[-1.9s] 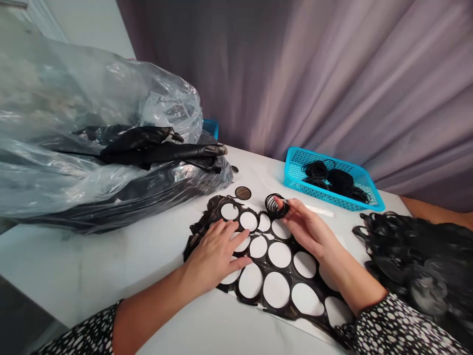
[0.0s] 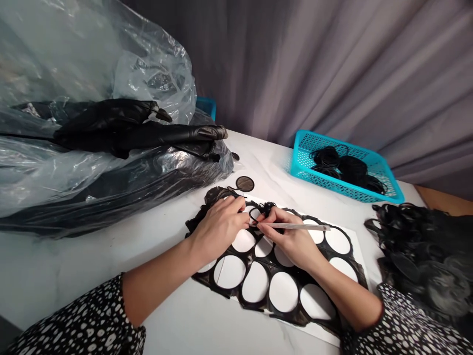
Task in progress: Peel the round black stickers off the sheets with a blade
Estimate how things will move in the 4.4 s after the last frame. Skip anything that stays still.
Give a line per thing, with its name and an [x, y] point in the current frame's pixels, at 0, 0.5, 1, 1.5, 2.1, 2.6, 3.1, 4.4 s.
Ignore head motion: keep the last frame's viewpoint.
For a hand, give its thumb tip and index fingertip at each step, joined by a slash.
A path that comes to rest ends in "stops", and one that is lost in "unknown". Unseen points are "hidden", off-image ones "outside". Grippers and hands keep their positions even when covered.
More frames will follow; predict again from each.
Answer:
white-handled blade: [294, 227] [294, 221] [295, 222] [297, 218] [260, 209] [257, 211] [258, 212] [246, 236]
bunch of black rings: [268, 209] [270, 207] [270, 208] [271, 206] [236, 205] [232, 207] [232, 208] [216, 232]
left hand: [248, 222]/[243, 229] [246, 218]/[247, 222] [247, 218]/[246, 223] [242, 221]/[246, 219] [225, 246]/[228, 223] [224, 249]/[228, 226] [225, 248]/[229, 228] [219, 277]/[218, 253]
right hand: [260, 224]/[268, 230] [262, 222]/[269, 227] [259, 224]/[266, 228] [264, 219]/[270, 223] [231, 217]/[240, 219] [229, 219]/[235, 221] [227, 219]/[234, 220] [218, 249]/[231, 250]

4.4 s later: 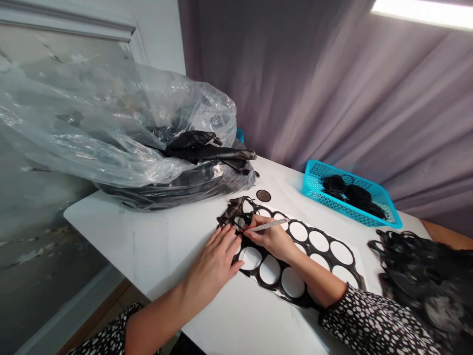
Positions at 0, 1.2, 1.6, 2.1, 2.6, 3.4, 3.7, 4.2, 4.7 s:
white-handled blade: [267, 226] [262, 242] [273, 240] [427, 347] outside [418, 342] [424, 351] [462, 340] outside
bunch of black rings: [245, 221] [236, 235] [246, 233] [363, 324] [438, 308] [397, 265] [408, 269] [393, 261] [396, 256]
left hand: [242, 258]/[242, 240] [229, 285]/[229, 263] [229, 285]/[230, 264] [268, 285]/[280, 261] [405, 294]/[407, 270] [412, 270]/[463, 246] [425, 297]/[446, 323] [384, 240]/[398, 232] [392, 263]/[376, 243]
right hand: [246, 232]/[254, 236] [237, 248]/[247, 253] [243, 244]/[254, 249] [387, 321]/[380, 327] outside/[457, 351] [380, 282]/[371, 286] [394, 282]/[367, 267] [407, 330]/[404, 331] outside

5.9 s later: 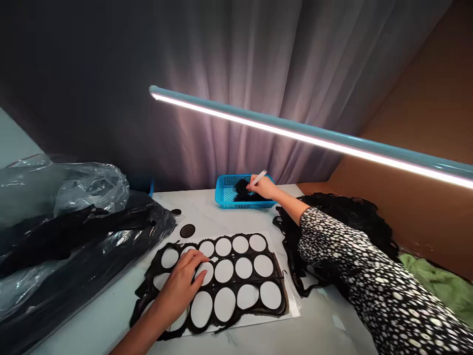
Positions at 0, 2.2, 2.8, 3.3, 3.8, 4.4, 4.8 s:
white-handled blade: [259, 177] [276, 290] [285, 257] [305, 336] [324, 342] [320, 277] [318, 271]
black sheet of round stickers: [81, 229] [187, 318] [217, 223] [228, 274] [226, 282] [227, 273] [227, 273]
round black sticker: [188, 231] [188, 231] [188, 231] [188, 231] [188, 231] [221, 226] [264, 241]
left hand: [205, 269]/[210, 265] outside/[79, 184] [157, 238]/[166, 231] [182, 273]/[190, 257] [181, 263]/[190, 254] [223, 221]/[217, 223] [264, 244]/[257, 239]
right hand: [249, 189]/[252, 189] [233, 279]/[243, 280] [260, 237]/[256, 235] [279, 310]/[286, 315] [289, 305]/[294, 310] [281, 253]/[277, 249] [277, 253]/[279, 262]

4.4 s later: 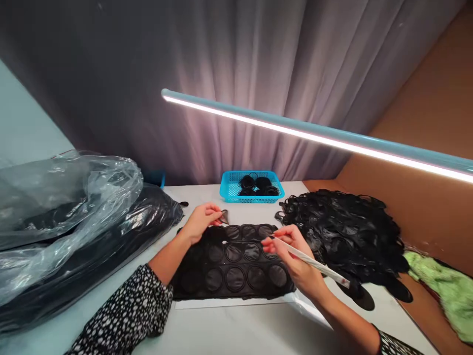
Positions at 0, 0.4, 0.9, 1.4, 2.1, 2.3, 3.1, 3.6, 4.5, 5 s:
white-handled blade: [310, 261] [309, 256] [306, 257] [303, 262] [340, 232] [354, 230] [310, 243] [323, 241] [322, 241] [311, 262]
round black sticker: [224, 216] [263, 227] [263, 232] [263, 235] [313, 222] hidden hidden hidden hidden hidden
left hand: [225, 211]/[220, 213] [260, 231]/[255, 227] [265, 235]/[257, 231] [263, 237]/[256, 235] [256, 235]/[249, 228] [251, 230]/[245, 222] [258, 229]/[258, 222] [240, 174]/[244, 171] [242, 195]/[250, 193] [267, 292]/[278, 279]
right hand: [275, 239]/[273, 236] [271, 239]/[273, 248] [271, 239]/[273, 248] [269, 242]/[271, 251] [318, 221]/[318, 227] [341, 224]/[346, 230] [285, 242]/[292, 247] [292, 232]/[295, 242] [293, 234]/[296, 240] [285, 263]/[294, 271]

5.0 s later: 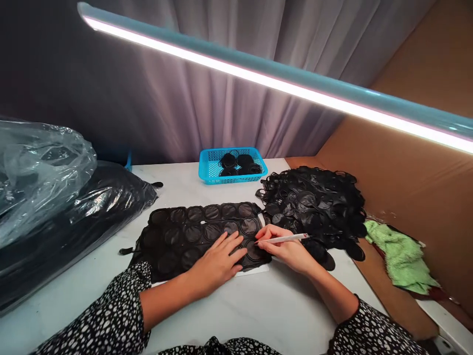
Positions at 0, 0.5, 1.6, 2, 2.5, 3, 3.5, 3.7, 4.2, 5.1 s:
white-handled blade: [284, 239] [278, 251] [270, 222] [266, 224] [284, 198] [261, 205] [259, 206] [250, 229] [246, 206] [257, 188]
left hand: [242, 269]/[252, 256] [241, 292]/[255, 265] [246, 267]/[248, 240] [244, 266]/[249, 242] [245, 262]/[248, 238] [242, 247]/[244, 224] [242, 247]/[244, 225] [242, 248]/[244, 225] [227, 246]/[227, 223] [227, 246]/[226, 222]
right hand: [259, 242]/[267, 248] [257, 257]/[268, 262] [251, 231]/[260, 234] [250, 231]/[259, 235] [271, 194]/[272, 198] [245, 213]/[254, 214] [243, 215]/[252, 217] [245, 216]/[245, 220] [234, 207]/[238, 211] [250, 186]/[249, 190]

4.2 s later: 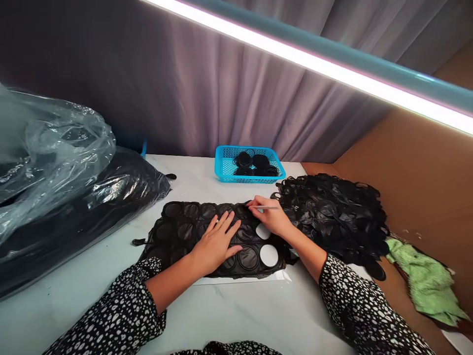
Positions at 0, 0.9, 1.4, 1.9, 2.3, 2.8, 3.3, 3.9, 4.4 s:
white-handled blade: [264, 207] [276, 190] [268, 228] [263, 231] [294, 213] [272, 259] [280, 250] [249, 260] [248, 265]
left hand: [241, 246]/[242, 223] [240, 246]/[241, 221] [237, 268]/[246, 244] [237, 269]/[245, 244] [238, 272]/[246, 247] unknown
right hand: [251, 207]/[255, 212] [269, 187]/[267, 191] [248, 235]/[256, 239] [244, 239]/[251, 244] [279, 204]/[277, 206] [251, 263]/[263, 269] [270, 236]/[264, 235] [228, 268]/[238, 273] [227, 271]/[236, 276]

